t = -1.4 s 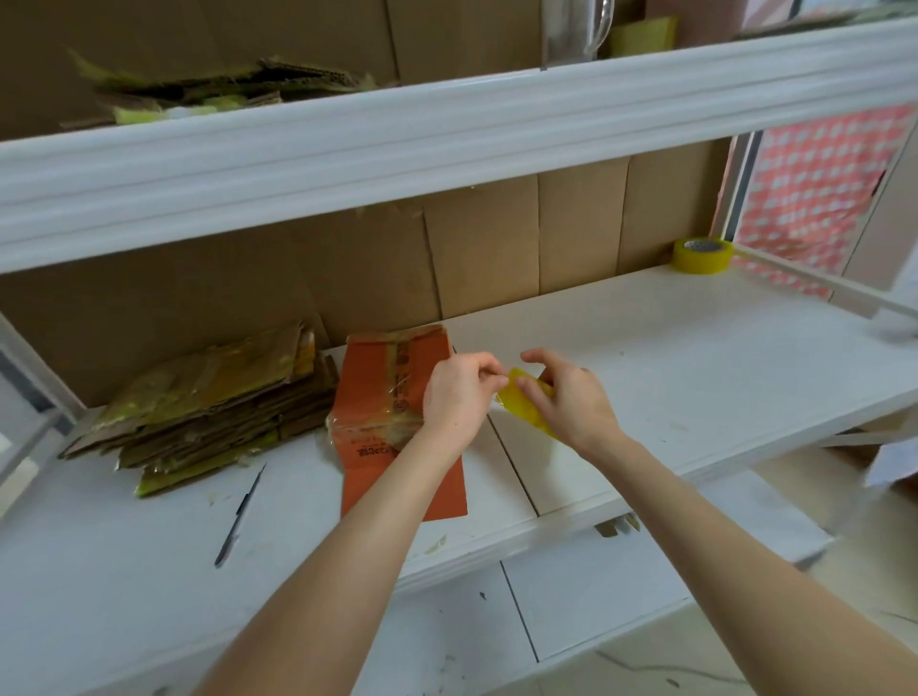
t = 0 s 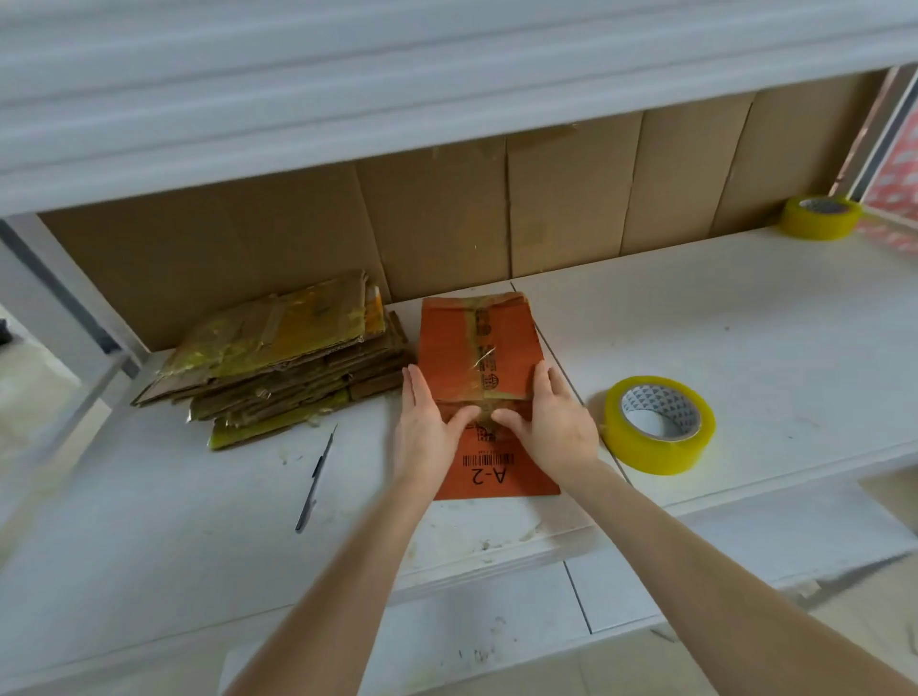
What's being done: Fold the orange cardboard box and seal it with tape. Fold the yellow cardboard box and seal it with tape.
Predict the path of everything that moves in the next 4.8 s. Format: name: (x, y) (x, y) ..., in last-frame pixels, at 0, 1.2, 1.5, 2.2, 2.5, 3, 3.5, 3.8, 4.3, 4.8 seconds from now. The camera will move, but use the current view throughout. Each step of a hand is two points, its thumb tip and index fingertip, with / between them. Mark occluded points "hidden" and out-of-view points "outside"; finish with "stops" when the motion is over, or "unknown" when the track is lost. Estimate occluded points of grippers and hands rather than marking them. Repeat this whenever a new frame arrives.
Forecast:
orange cardboard box: (482, 387) (483, 401) (483, 403) (552, 253) (683, 220) (794, 196) (842, 264) (834, 263) (820, 242) (820, 242)
left hand: (475, 403)/(407, 362) (452, 402)/(401, 389) (419, 393)/(415, 405) (500, 248)/(493, 221) (647, 251)/(637, 210) (903, 125)/(842, 152) (911, 263)/(909, 242) outside/(892, 259) (837, 312)/(812, 279) (627, 406)/(600, 365)
right hand: (493, 404)/(541, 361) (496, 400)/(545, 423) (521, 387)/(554, 413) (608, 282)/(634, 249) (880, 161)/(794, 204) outside outside outside (885, 317)/(858, 304) (670, 376)/(646, 352)

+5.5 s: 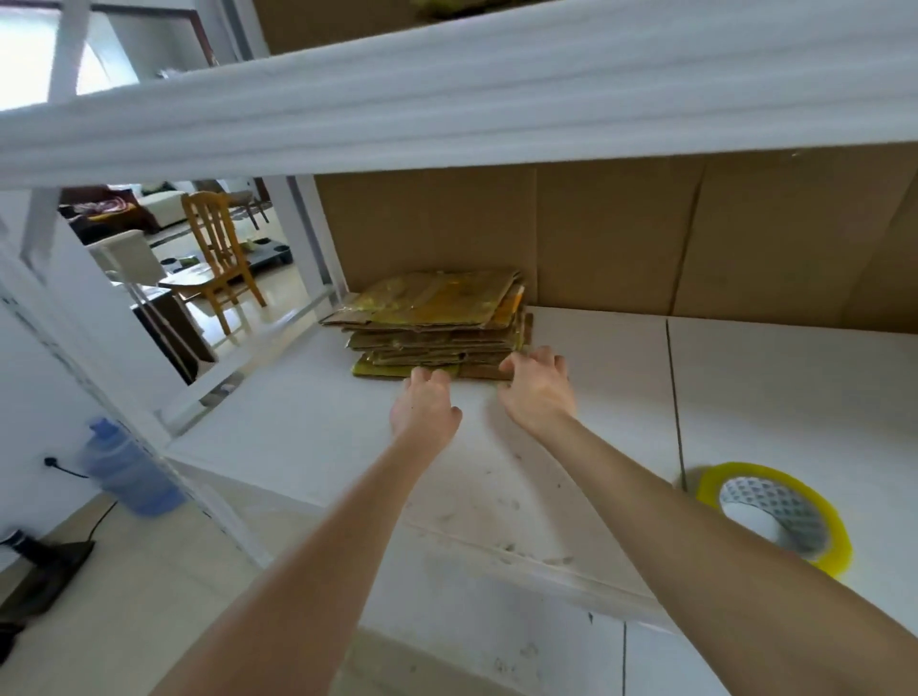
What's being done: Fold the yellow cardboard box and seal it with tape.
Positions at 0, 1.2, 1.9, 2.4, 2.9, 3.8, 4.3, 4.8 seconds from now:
yellow-brown taped cardboard box: (427, 299) (457, 309) (506, 377) (507, 369) (490, 381) (493, 397) stops
left hand: (452, 403)/(443, 376) (306, 315)/(302, 310) (345, 297)/(351, 283) (327, 317)/(343, 298) (301, 299)/(313, 274) (365, 331)/(400, 288) (371, 352)/(409, 302) (381, 357)/(411, 301)
right hand: (509, 376)/(506, 360) (456, 313)/(465, 305) (514, 349)/(545, 332) (546, 350)/(566, 327) (475, 353)/(524, 313) (474, 332)/(537, 284) (435, 357)/(501, 301) (444, 364)/(502, 298)

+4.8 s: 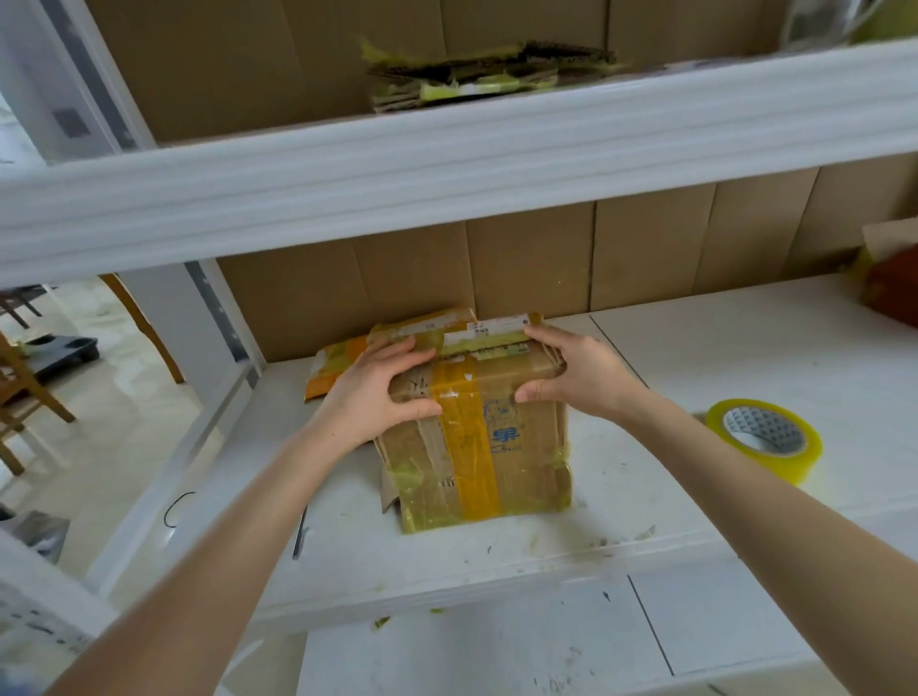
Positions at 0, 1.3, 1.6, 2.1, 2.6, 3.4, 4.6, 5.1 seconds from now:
yellow tape roll: (763, 439) (763, 439) (763, 439) (763, 439) (763, 439) (763, 439) (532, 349) (520, 357)
yellow-brown taped cardboard box: (473, 425) (466, 391) (478, 394) (481, 401) (487, 407) (511, 436) (529, 445) (520, 441)
left hand: (440, 407)/(432, 345) (339, 352)/(347, 319) (422, 400)/(421, 387) (427, 392)/(433, 398) (443, 380)/(398, 303) (500, 425)/(461, 370) (515, 448)/(482, 380) (442, 355)/(452, 376)
right hand: (508, 393)/(525, 321) (563, 319)/(558, 335) (561, 328)/(551, 325) (564, 349)/(544, 376) (535, 370)/(573, 330) (545, 423)/(557, 362) (519, 286)/(503, 307) (474, 339)/(487, 314)

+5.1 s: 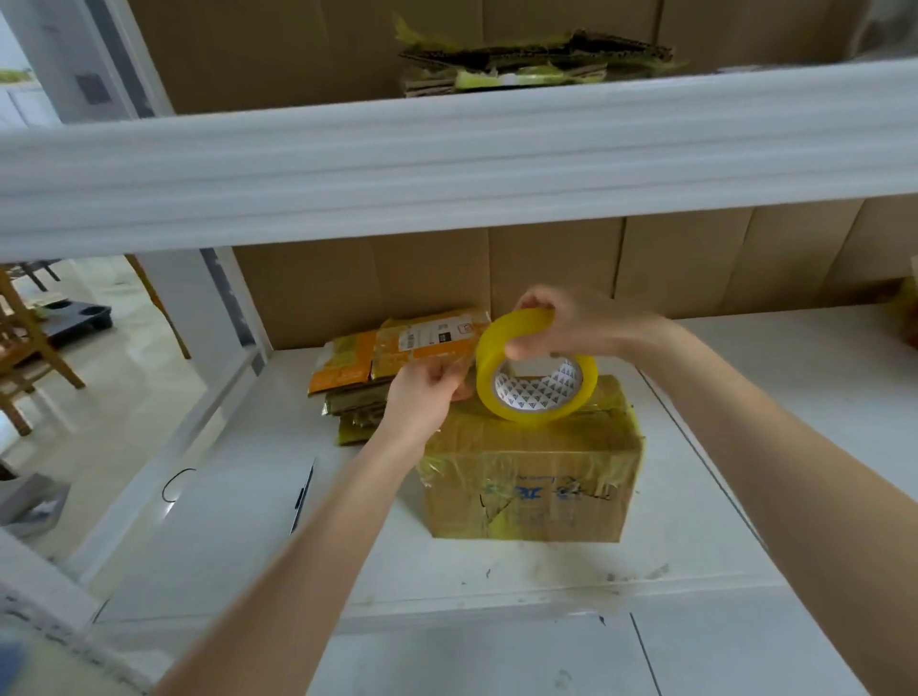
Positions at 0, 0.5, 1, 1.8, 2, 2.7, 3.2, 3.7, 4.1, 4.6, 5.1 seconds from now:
yellow tape roll: (535, 367) (525, 365) (550, 368) (635, 365) (644, 366) (647, 371) (750, 427) (734, 448) (756, 466) (715, 471) (646, 458)
yellow-brown taped cardboard box: (531, 459) (531, 459) (533, 462) (542, 463) (548, 463) (548, 462) (544, 460) (531, 458) (520, 452) (509, 445) (502, 441)
left hand: (455, 361)/(464, 385) (399, 379)/(407, 396) (405, 433)/(415, 446) (525, 449)/(473, 377) (529, 452)/(499, 378) (580, 471)/(528, 383) (594, 471)/(556, 385) (635, 453)/(618, 385) (609, 442)/(601, 382) (601, 438)/(591, 381) (576, 437)/(527, 401)
right hand: (493, 350)/(508, 322) (520, 357)/(521, 312) (508, 360)/(494, 314) (583, 341)/(592, 316) (583, 338)/(582, 310) (624, 372)/(634, 331) (698, 409)/(699, 378) (716, 394)/(683, 395) (694, 420)/(695, 418) (675, 431)/(662, 417) (609, 406)/(612, 393)

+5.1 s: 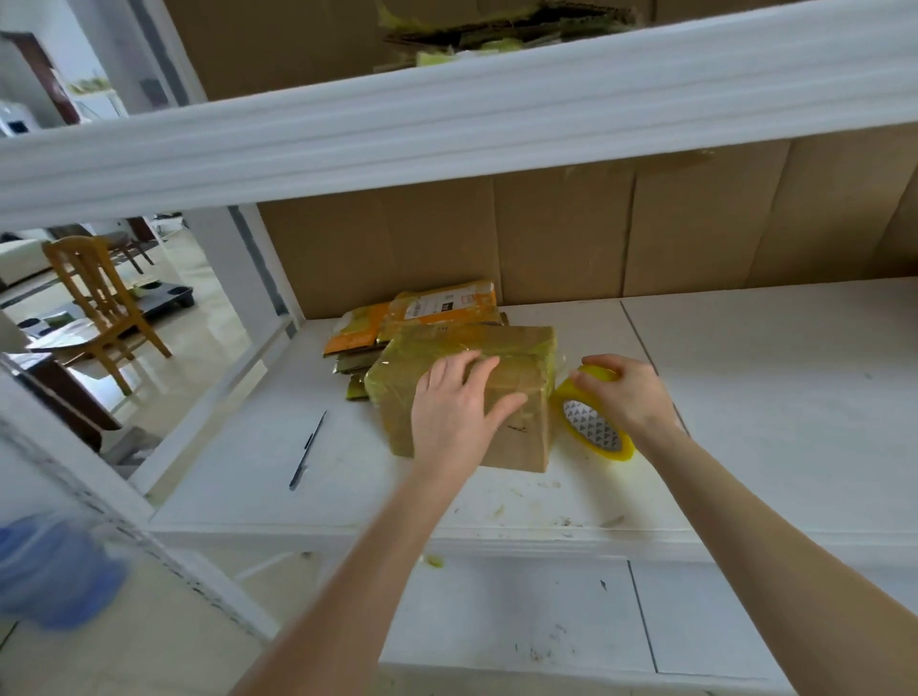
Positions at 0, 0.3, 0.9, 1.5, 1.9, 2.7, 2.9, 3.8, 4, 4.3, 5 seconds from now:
yellow tape roll: (594, 415) (583, 413) (594, 413) (640, 415) (644, 419) (635, 425) (645, 419) (594, 407) (595, 412) (610, 415) (614, 346)
slim dark utility knife: (307, 451) (340, 423) (435, 347) (557, 346) (562, 343) (569, 366) (516, 376) (333, 408) (329, 426) (330, 446) (330, 446)
left hand: (521, 390)/(489, 360) (332, 433)/(317, 417) (415, 375)/(408, 373) (536, 355)/(526, 357) (541, 348)/(536, 355) (537, 377)/(552, 367) (532, 388)/(543, 377) (313, 426)/(316, 424) (313, 439)/(314, 428) (475, 328)/(485, 318) (496, 388)/(482, 359)
right hand: (572, 369)/(581, 358) (561, 367)/(571, 360) (572, 370)/(580, 364) (598, 372)/(606, 358) (616, 365)/(609, 372) (626, 367)/(611, 377) (628, 363)/(614, 374) (592, 351)/(589, 359) (595, 353)/(593, 361) (612, 355)/(609, 363) (617, 300)/(614, 308)

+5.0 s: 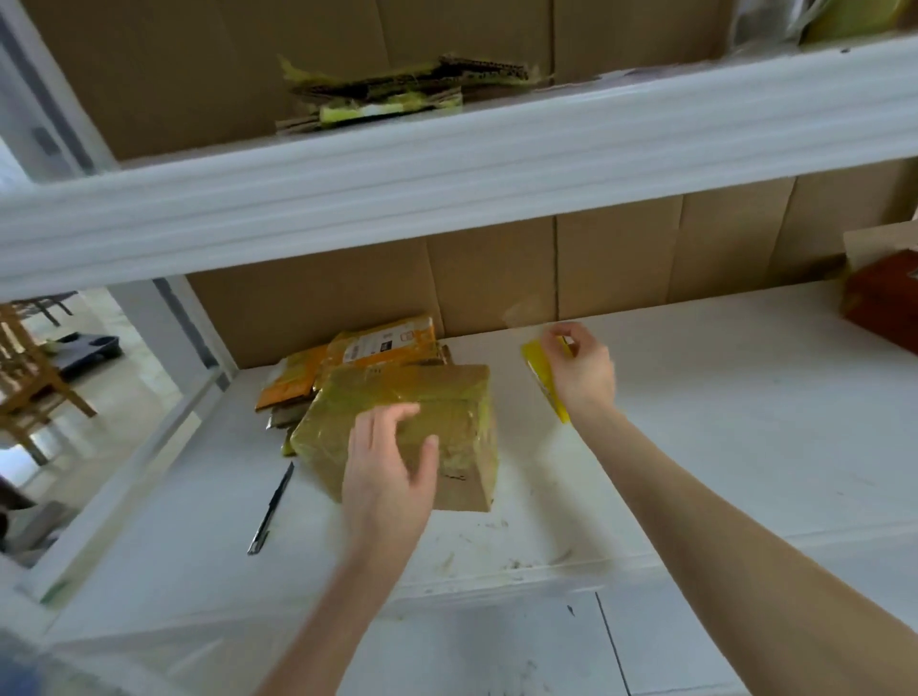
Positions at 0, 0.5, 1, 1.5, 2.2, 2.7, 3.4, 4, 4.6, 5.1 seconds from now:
yellow tape roll: (548, 377) (519, 446) (577, 467) (562, 468) (604, 471) (618, 469) (602, 492) (628, 462) (594, 454) (569, 466)
yellow-brown taped cardboard box: (400, 433) (409, 469) (484, 442) (450, 436) (462, 434) stops
left hand: (432, 437)/(416, 408) (417, 465)/(386, 442) (486, 433)/(451, 387) (447, 471)/(448, 413) (466, 456)/(457, 409) (560, 389)/(560, 396) (451, 404)/(458, 414) (380, 428)/(384, 433) (375, 444)/(372, 434) (403, 439)/(404, 427)
right hand: (546, 332)/(543, 341) (493, 389)/(492, 396) (571, 403)/(572, 414) (566, 409)/(563, 419) (583, 403)/(596, 416) (570, 419)/(587, 417) (605, 481)/(611, 487) (593, 439)/(581, 404) (563, 412)/(569, 421) (536, 419)/(546, 430)

